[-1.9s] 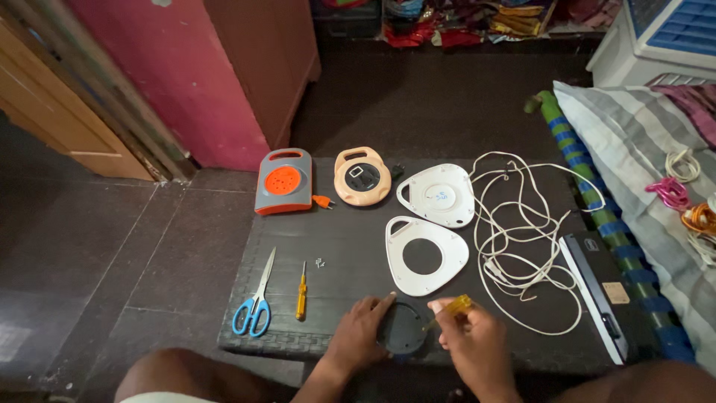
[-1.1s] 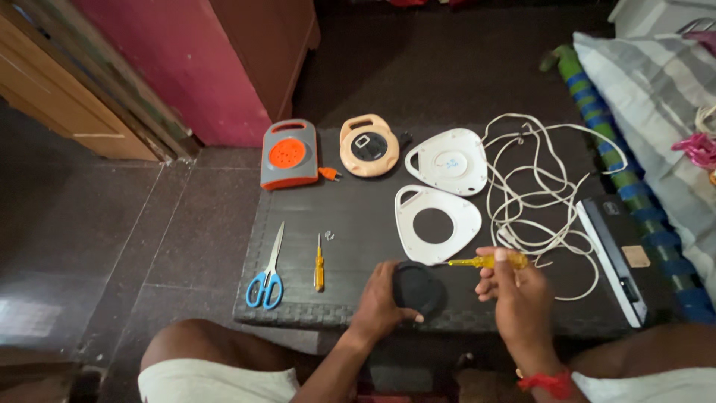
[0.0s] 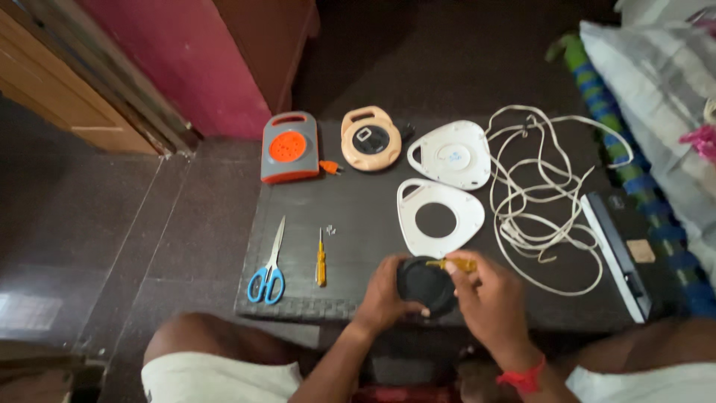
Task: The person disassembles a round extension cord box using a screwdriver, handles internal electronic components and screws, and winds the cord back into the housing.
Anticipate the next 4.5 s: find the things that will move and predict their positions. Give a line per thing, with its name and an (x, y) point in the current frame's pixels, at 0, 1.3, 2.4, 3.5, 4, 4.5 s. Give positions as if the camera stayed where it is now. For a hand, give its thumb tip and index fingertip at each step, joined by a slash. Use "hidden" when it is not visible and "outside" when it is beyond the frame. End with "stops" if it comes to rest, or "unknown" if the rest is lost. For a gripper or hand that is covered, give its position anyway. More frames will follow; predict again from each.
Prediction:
yellow tester screwdriver: (452, 264) (430, 262) (422, 260) (425, 256) stops
left hand: (426, 310)/(409, 257) (412, 290)/(411, 267) (415, 288)/(414, 268) (420, 288)/(419, 258) stops
right hand: (450, 267)/(452, 257) (430, 257)/(426, 232) (427, 255)/(414, 234) (436, 255)/(421, 235) (435, 252)/(427, 238) (434, 255)/(427, 240)

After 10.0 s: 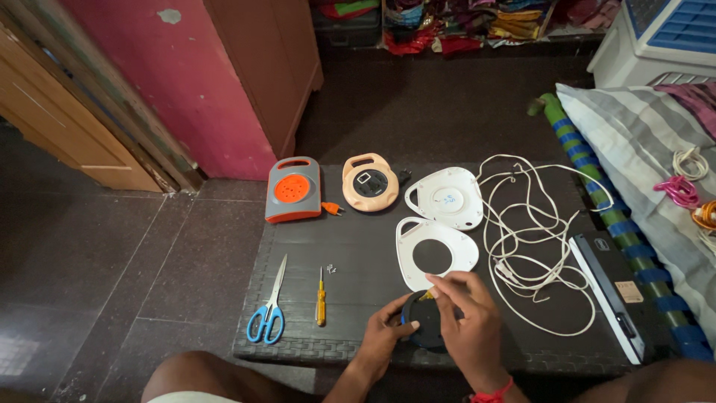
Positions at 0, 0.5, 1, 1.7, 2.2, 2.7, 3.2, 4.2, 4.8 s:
yellow tester screwdriver: (428, 294) (425, 294) (427, 294) (426, 296) (451, 283) (497, 286) (446, 314) (442, 316) (475, 305)
left hand: (416, 325)/(416, 298) (415, 327)/(414, 297) (416, 326)/(415, 298) (416, 327)/(413, 300) (414, 326)/(413, 295) (404, 310)/(412, 293) (410, 309)/(419, 293) (407, 316)/(416, 305) (415, 333)/(410, 289)
right hand: (436, 292)/(430, 276) (429, 292)/(421, 275) (434, 292)/(425, 273) (433, 292)/(426, 271) (467, 274)/(464, 253) (493, 287)/(487, 278) (419, 325)/(447, 276) (418, 339)/(430, 284) (477, 282)/(465, 271)

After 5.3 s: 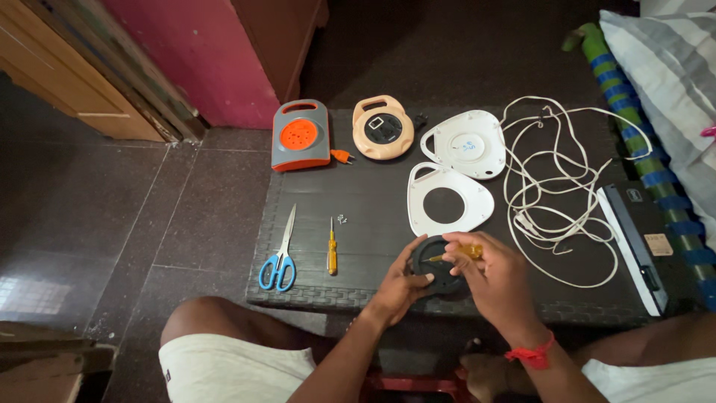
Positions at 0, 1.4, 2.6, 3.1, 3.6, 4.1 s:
yellow tester screwdriver: (459, 253) (443, 253) (456, 241) (440, 249) (454, 244) (452, 243)
left hand: (431, 278)/(426, 236) (431, 263)/(424, 239) (422, 258)/(426, 252) (425, 262)/(428, 252) (427, 264)/(432, 255) (429, 269)/(434, 257)
right hand: (450, 252)/(446, 236) (458, 243)/(452, 225) (474, 239)/(474, 226) (444, 253)/(446, 237) (450, 246)/(457, 221) (449, 243)/(450, 220)

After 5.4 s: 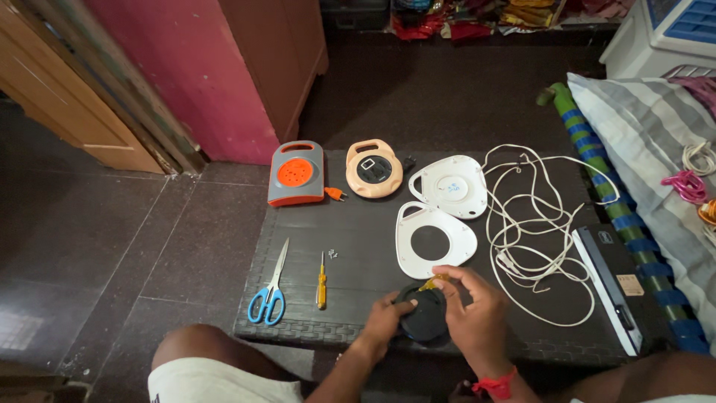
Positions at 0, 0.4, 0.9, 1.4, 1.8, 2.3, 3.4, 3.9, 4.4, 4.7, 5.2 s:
left hand: (413, 303)/(413, 295) (417, 304)/(420, 297) (418, 305)/(422, 296) (419, 305)/(425, 298) (420, 306)/(423, 296) (420, 304)/(423, 295) (421, 304)/(424, 295) (419, 304)/(422, 295) (420, 307)/(421, 298) (422, 309)/(424, 299) (428, 314)/(428, 301)
right hand: (437, 280)/(436, 266) (429, 278)/(432, 257) (433, 275)/(440, 259) (440, 272)/(431, 252) (440, 276)/(441, 256) (443, 273)/(440, 258) (444, 273)/(439, 261) (440, 276)/(436, 257) (439, 277)/(437, 261) (449, 273)/(438, 253) (450, 284)/(433, 257)

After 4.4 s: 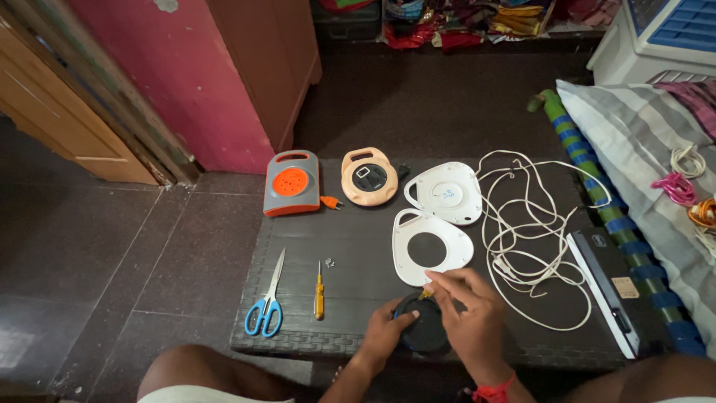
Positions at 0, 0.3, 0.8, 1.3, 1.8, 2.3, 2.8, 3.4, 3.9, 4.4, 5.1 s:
round black and blue reel hub: (423, 324) (422, 323) (425, 324) (422, 328) (422, 326) (422, 324) (424, 321) (420, 317) (419, 311) stops
yellow tester screwdriver: (426, 293) (430, 285) (429, 291) (430, 299) (430, 291) (432, 291) (433, 291) (426, 289) (432, 284) (430, 286) (389, 278)
left hand: (414, 315)/(415, 306) (416, 317)/(418, 307) (422, 322)/(421, 309) (416, 321)/(416, 309) (418, 323)/(418, 307) (418, 322)/(417, 307) (401, 302)/(417, 302) (391, 302)/(411, 300) (392, 308)/(406, 291) (394, 305)/(407, 289) (395, 280)/(403, 275)
right hand: (431, 285)/(428, 268) (440, 281)/(428, 261) (442, 292)/(423, 266) (444, 287)/(435, 268) (448, 288)/(434, 263) (444, 284)/(433, 267) (445, 284)/(435, 267) (436, 285)/(428, 260) (447, 281)/(440, 256) (446, 281)/(437, 260) (401, 328)/(403, 309)

